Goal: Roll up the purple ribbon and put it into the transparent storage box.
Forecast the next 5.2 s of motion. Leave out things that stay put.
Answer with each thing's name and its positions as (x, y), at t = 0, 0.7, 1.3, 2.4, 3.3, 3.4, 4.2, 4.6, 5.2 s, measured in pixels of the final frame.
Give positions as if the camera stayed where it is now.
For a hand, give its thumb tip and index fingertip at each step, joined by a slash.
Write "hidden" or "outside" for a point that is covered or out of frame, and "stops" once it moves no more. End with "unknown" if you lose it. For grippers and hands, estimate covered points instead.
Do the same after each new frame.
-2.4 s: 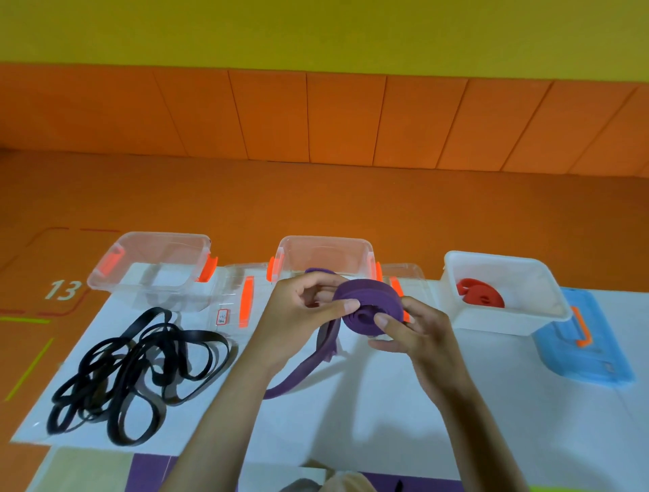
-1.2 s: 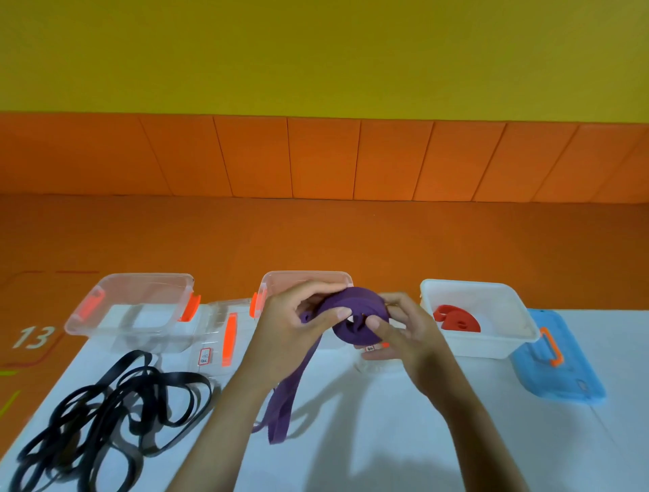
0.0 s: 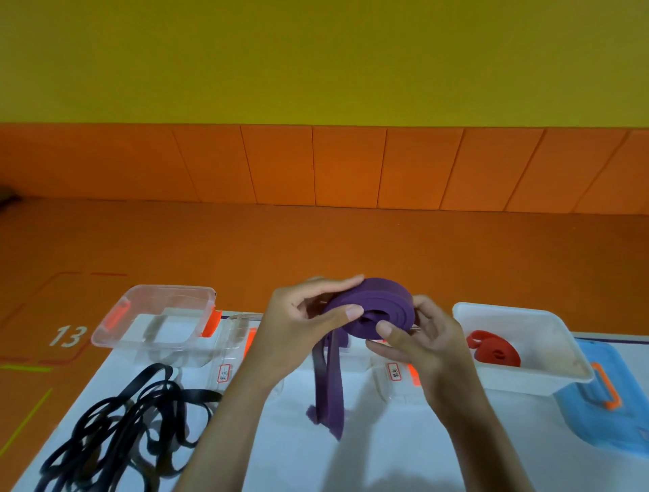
purple ribbon: (371, 308) (375, 325) (383, 336) (364, 340) (352, 352) (355, 352) (359, 353) (371, 356) (395, 364)
left hand: (359, 305)/(361, 273) (362, 324)/(358, 290) (368, 329)/(370, 302) (359, 337)/(350, 304) (353, 343)/(354, 314) (352, 340)/(350, 308) (355, 342)/(353, 324) (359, 344)/(359, 321) (308, 364)/(328, 374)
right hand: (380, 326)/(385, 308) (394, 338)/(392, 323) (402, 337)/(397, 315) (383, 345)/(381, 331) (367, 368)/(369, 349) (376, 359)/(377, 339) (376, 352)/(376, 327) (393, 353)/(394, 322) (418, 362)/(417, 337)

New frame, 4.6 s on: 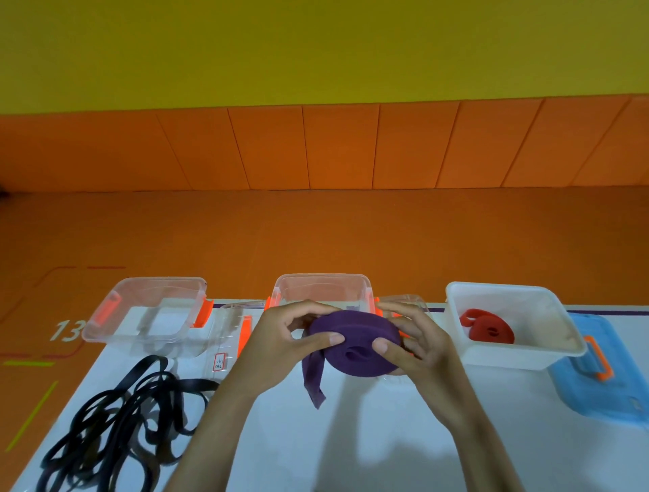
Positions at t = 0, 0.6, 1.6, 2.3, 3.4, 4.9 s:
purple ribbon: (354, 343) (380, 350) (441, 394) (408, 399) (334, 372) (192, 400)
left hand: (342, 331)/(342, 308) (298, 351)/(318, 359) (323, 430)/(327, 399) (329, 401)/(327, 369) (313, 372)/(314, 347) (181, 403)/(187, 386)
right hand: (376, 339)/(378, 307) (402, 347)/(402, 321) (461, 411)/(467, 378) (412, 405)/(417, 377) (351, 365)/(353, 349) (202, 413)/(207, 387)

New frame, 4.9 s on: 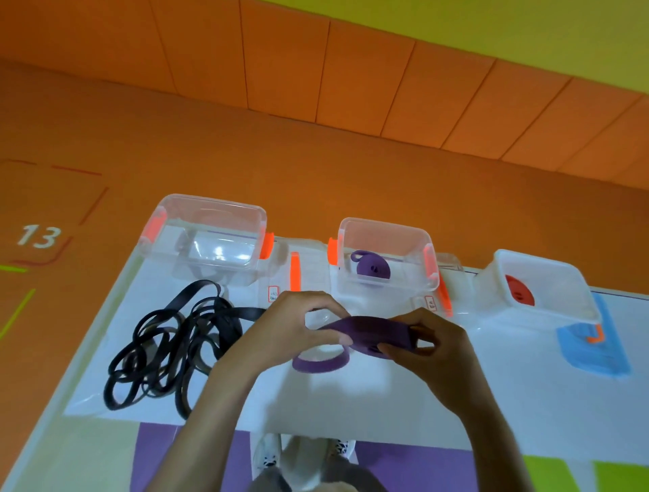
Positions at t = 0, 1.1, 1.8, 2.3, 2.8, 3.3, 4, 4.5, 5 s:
purple ribbon: (367, 336) (384, 294) (426, 276) (445, 280) (457, 281) (454, 286) (420, 267) (394, 255) (379, 262)
left hand: (352, 337)/(350, 322) (355, 293)/(352, 271) (411, 255)/(413, 246) (430, 265)/(434, 250) (431, 280)/(434, 267) (428, 274)/(422, 271) (403, 261)/(391, 250) (383, 241)/(374, 239) (373, 250)/(361, 246)
right hand: (382, 348)/(390, 326) (401, 304)/(406, 294) (432, 288)/(438, 282) (445, 286)/(447, 272) (469, 275)/(458, 266) (465, 284)/(463, 264) (433, 271)/(439, 263) (406, 265)/(409, 261) (390, 271)/(393, 270)

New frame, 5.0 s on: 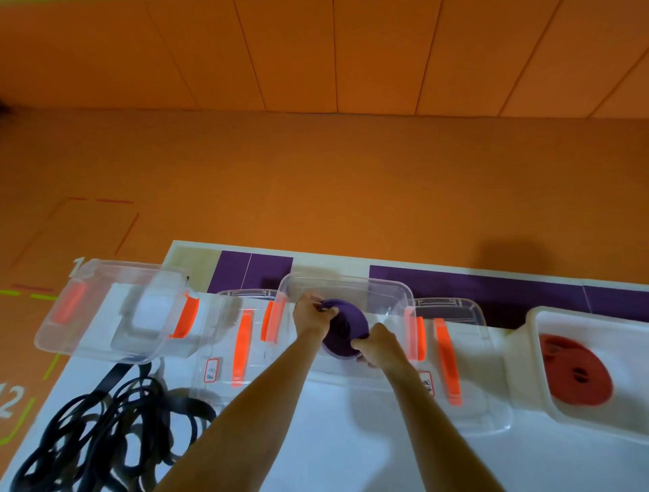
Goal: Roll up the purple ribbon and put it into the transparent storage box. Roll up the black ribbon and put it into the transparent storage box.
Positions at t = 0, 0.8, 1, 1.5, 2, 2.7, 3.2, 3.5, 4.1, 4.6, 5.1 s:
black ribbon: (114, 431) (114, 431) (114, 431) (142, 424) (168, 414) (205, 442) (179, 440) (153, 431) (144, 411) (127, 422) (132, 412)
left hand: (337, 310)/(322, 303) (296, 355)/(300, 340) (234, 406)/(243, 390) (83, 457)/(97, 439) (61, 478)/(71, 442) outside/(130, 472) outside/(94, 452) outside/(47, 464) (5, 487)/(11, 454) (20, 490)/(3, 477) outside
right hand: (354, 345)/(364, 340) (338, 379)/(331, 368) (292, 421)/(281, 416) (186, 476)/(187, 478) (195, 465)/(199, 468) (134, 491)/(126, 485) (106, 476)/(111, 468) (75, 463)/(87, 459) (35, 457)/(44, 459) outside/(23, 452) (26, 470)/(26, 467)

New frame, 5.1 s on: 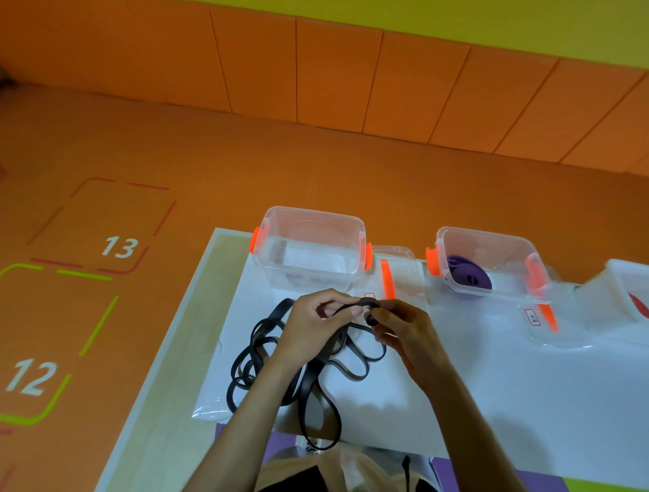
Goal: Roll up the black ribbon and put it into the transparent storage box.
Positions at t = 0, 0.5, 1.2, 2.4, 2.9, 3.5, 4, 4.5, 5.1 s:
black ribbon: (362, 310) (358, 309) (349, 309) (344, 305) (328, 313) (344, 297) (346, 296) (349, 294) (345, 300)
left hand: (358, 309)/(361, 301) (362, 319)/(360, 302) (357, 308)/(357, 287) (337, 312)/(342, 294) (325, 313)/(323, 300) (342, 302)/(335, 285) (342, 300)/(344, 284) (346, 301)/(350, 277) (341, 301)/(348, 281)
right hand: (373, 312)/(368, 312) (375, 311)/(368, 300) (368, 289)/(363, 295) (357, 313)/(353, 292) (332, 327)/(335, 310) (352, 303)/(356, 280) (348, 312)/(350, 296) (360, 307)/(358, 287) (351, 316)/(359, 293)

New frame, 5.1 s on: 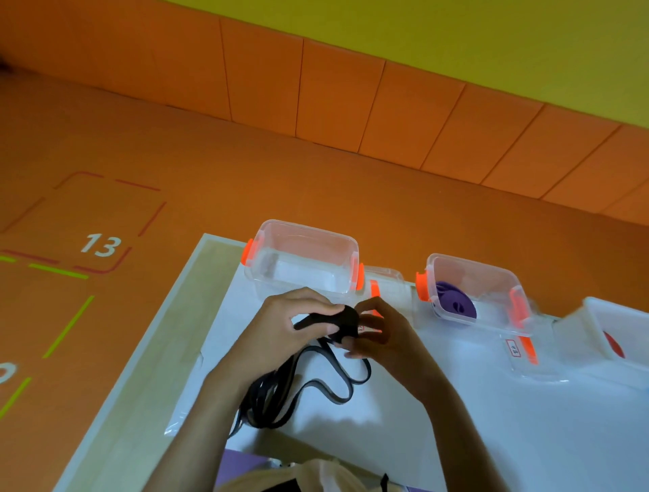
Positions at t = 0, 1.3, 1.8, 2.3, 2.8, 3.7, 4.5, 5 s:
black ribbon: (339, 323) (346, 312) (339, 316) (340, 313) (340, 312) (353, 318) (373, 300) (369, 287)
left hand: (335, 324)/(344, 304) (343, 317)/(343, 292) (341, 326)/(337, 297) (333, 323)/(332, 284) (336, 314)/(331, 286) (346, 327)/(334, 294) (361, 308)/(363, 279) (353, 286)/(356, 262)
right hand: (343, 338)/(352, 316) (352, 322)/(355, 302) (348, 332)/(350, 309) (346, 325)/(353, 306) (335, 334)/(344, 308) (352, 339)/(360, 318) (380, 315)/(379, 296) (371, 304)/(378, 282)

